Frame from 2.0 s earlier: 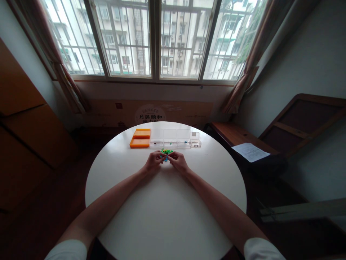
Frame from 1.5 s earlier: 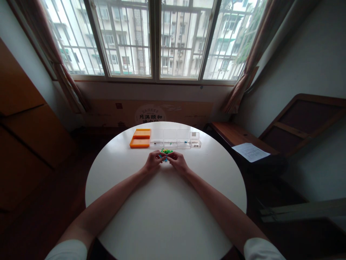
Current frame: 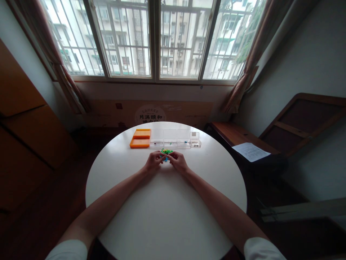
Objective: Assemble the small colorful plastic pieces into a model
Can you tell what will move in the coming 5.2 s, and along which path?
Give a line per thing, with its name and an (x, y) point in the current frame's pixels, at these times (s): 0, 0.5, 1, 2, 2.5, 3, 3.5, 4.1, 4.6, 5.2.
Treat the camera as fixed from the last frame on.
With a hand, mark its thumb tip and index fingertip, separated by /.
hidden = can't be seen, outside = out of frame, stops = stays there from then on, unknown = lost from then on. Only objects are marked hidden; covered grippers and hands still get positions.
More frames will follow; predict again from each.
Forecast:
small light blue plastic piece: (167, 155) (166, 155) (184, 145) stops
small dark brown plastic piece: hidden hidden hidden hidden hidden hidden (176, 157) (174, 156) (175, 155) (168, 156)
right hand: (168, 156)/(168, 157) (167, 157)/(168, 157) (183, 145)/(183, 146) (176, 154)/(174, 153) (174, 159)/(172, 157) (177, 158)/(174, 156) (178, 158)/(174, 156) (177, 158)/(174, 157) (177, 157)/(175, 156) (171, 155)/(170, 154)

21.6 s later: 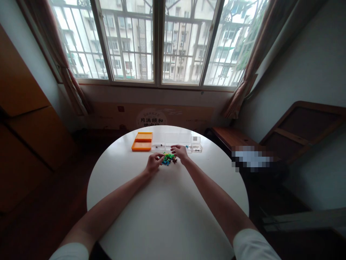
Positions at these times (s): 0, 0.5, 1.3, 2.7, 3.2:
right hand: (172, 149)/(171, 148) (178, 159)/(175, 158) (176, 161)/(175, 161) (171, 161)/(171, 161) (170, 162)/(170, 160)

